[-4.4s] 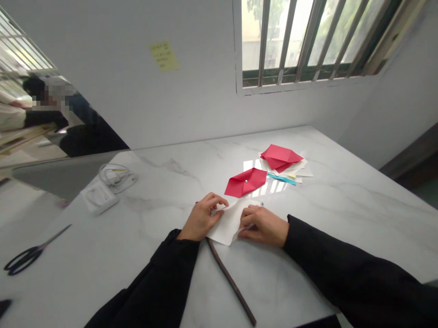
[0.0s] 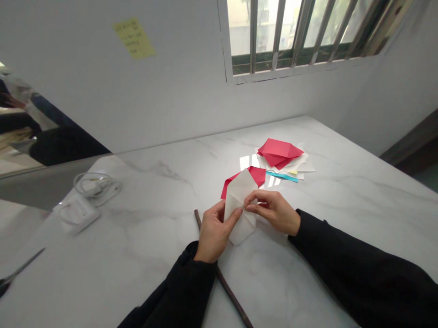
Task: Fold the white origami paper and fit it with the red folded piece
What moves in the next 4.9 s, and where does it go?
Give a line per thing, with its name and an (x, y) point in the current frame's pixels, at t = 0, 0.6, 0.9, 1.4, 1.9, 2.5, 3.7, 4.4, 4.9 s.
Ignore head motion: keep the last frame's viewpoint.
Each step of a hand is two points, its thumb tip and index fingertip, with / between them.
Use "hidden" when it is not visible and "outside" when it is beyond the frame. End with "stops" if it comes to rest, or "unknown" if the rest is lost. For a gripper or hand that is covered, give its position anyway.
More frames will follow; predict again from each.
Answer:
left hand: (245, 209)/(243, 204) (246, 210)/(245, 205) (246, 210)/(245, 205) (248, 211)/(246, 208) (246, 209)/(246, 210) (229, 200)/(230, 195) (247, 208)/(245, 207) (248, 211)/(246, 210) (246, 208)/(245, 204)

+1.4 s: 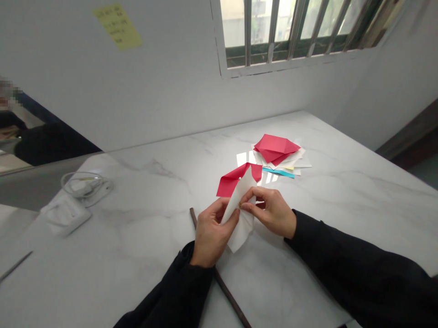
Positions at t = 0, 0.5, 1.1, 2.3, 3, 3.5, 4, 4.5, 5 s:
left hand: (243, 209)/(241, 206) (241, 208)/(241, 208) (223, 198)/(225, 193) (242, 206)/(240, 205) (243, 209)/(242, 208) (241, 206)/(240, 202) (243, 206)/(242, 197) (235, 203)/(236, 195) (226, 200)/(218, 182)
right hand: (242, 205)/(243, 207) (241, 205)/(243, 205) (242, 205)/(243, 207) (243, 207)/(243, 208) (243, 212)/(243, 213) (245, 211)/(246, 212) (245, 207)/(245, 208) (246, 206)/(246, 207) (254, 201)/(257, 201)

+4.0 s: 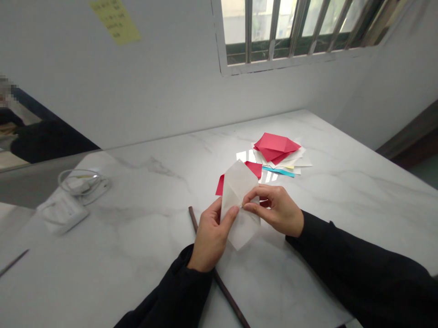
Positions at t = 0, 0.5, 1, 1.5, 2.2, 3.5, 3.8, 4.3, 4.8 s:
white origami paper: (240, 203) (242, 208) (238, 206) (236, 202) (238, 205) (240, 207) (238, 207) (238, 214) (228, 214)
left hand: (243, 205)/(242, 196) (234, 202)/(235, 194) (226, 199)/(217, 181) (225, 198)/(214, 182) (227, 200)/(220, 185) (234, 202)/(224, 186) (233, 206)/(230, 188) (239, 210)/(236, 209) (225, 202)/(223, 192)
right hand: (244, 206)/(245, 207) (245, 205)/(245, 206) (253, 199)/(257, 200) (251, 197)/(254, 198) (254, 195)/(258, 195) (247, 206)/(251, 206) (245, 207)/(249, 209) (243, 211)/(248, 213) (259, 203)/(260, 204)

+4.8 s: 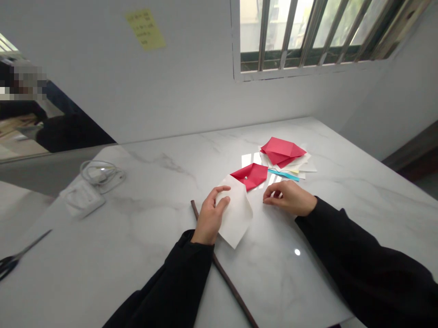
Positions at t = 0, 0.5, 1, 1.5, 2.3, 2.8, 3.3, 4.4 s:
white origami paper: (234, 210) (239, 204) (244, 202) (242, 203) (239, 207) (243, 208) (244, 209) (245, 205)
left hand: (232, 198)/(230, 190) (237, 198)/(215, 176) (243, 202)/(217, 179) (242, 202)/(217, 180) (240, 203)/(216, 181) (245, 206)/(221, 178) (247, 207)/(221, 176) (247, 204)/(237, 190)
right hand: (263, 202)/(264, 204) (247, 207)/(255, 197) (257, 190)/(258, 190) (253, 201)/(243, 194) (248, 202)/(238, 195) (247, 201)/(244, 182) (244, 205)/(242, 192) (246, 200)/(248, 188)

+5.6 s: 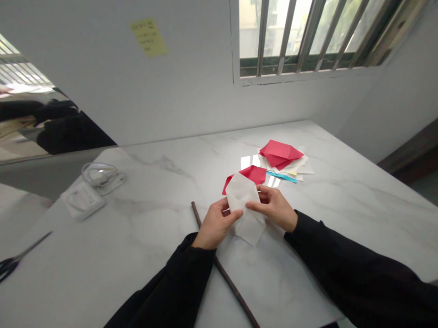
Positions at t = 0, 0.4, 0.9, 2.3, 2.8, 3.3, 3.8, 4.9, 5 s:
small metal thumbtack: hidden hidden (261, 202) (243, 202) (240, 204) (239, 204) (239, 203) hidden hidden
left hand: (247, 210)/(245, 199) (246, 207)/(243, 196) (239, 203)/(236, 195) (240, 204)/(238, 196) stops
right hand: (245, 206)/(245, 194) (245, 204)/(246, 193) (265, 195)/(264, 193) (242, 204)/(244, 205) (240, 204)/(239, 205) (241, 204)/(240, 205) (240, 203)/(240, 204) (239, 205)/(244, 195) (239, 205)/(243, 196)

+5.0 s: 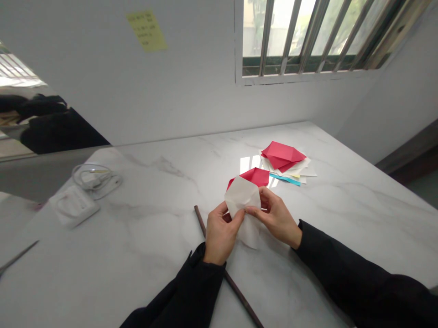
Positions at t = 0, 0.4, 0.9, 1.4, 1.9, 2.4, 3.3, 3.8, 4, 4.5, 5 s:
white origami paper: (244, 208) (244, 208) (244, 208) (246, 206) (253, 203) (277, 218) (309, 190) (263, 203) (246, 197) (248, 200) (253, 212)
red folded paper piece with pin: (253, 178) (253, 178) (253, 178) (253, 178) (253, 178) (253, 178) (246, 173) (220, 197) (221, 201) (222, 199) (206, 178)
brown wooden stick: (224, 272) (224, 272) (224, 272) (224, 272) (224, 272) (230, 276) (240, 269) stops
small metal thumbtack: hidden hidden hidden hidden hidden hidden hidden (263, 197) (246, 192) (251, 194) (251, 202)
left hand: (249, 208)/(245, 202) (249, 208)/(244, 201) (249, 209)/(246, 202) (249, 209)/(244, 197) (238, 199)/(229, 184) (223, 282)/(243, 283) (227, 179)/(225, 179) (212, 207)/(198, 181) (212, 205)/(197, 183) (217, 207)/(204, 183) (208, 194)/(207, 191)
right hand: (246, 210)/(249, 200) (246, 210)/(248, 199) (246, 209)/(250, 199) (246, 208)/(249, 197) (253, 203)/(248, 193) (275, 215)/(269, 200) (310, 188)/(314, 178) (264, 199)/(271, 176) (248, 190)/(259, 171) (262, 190)/(252, 188) (249, 205)/(237, 198)

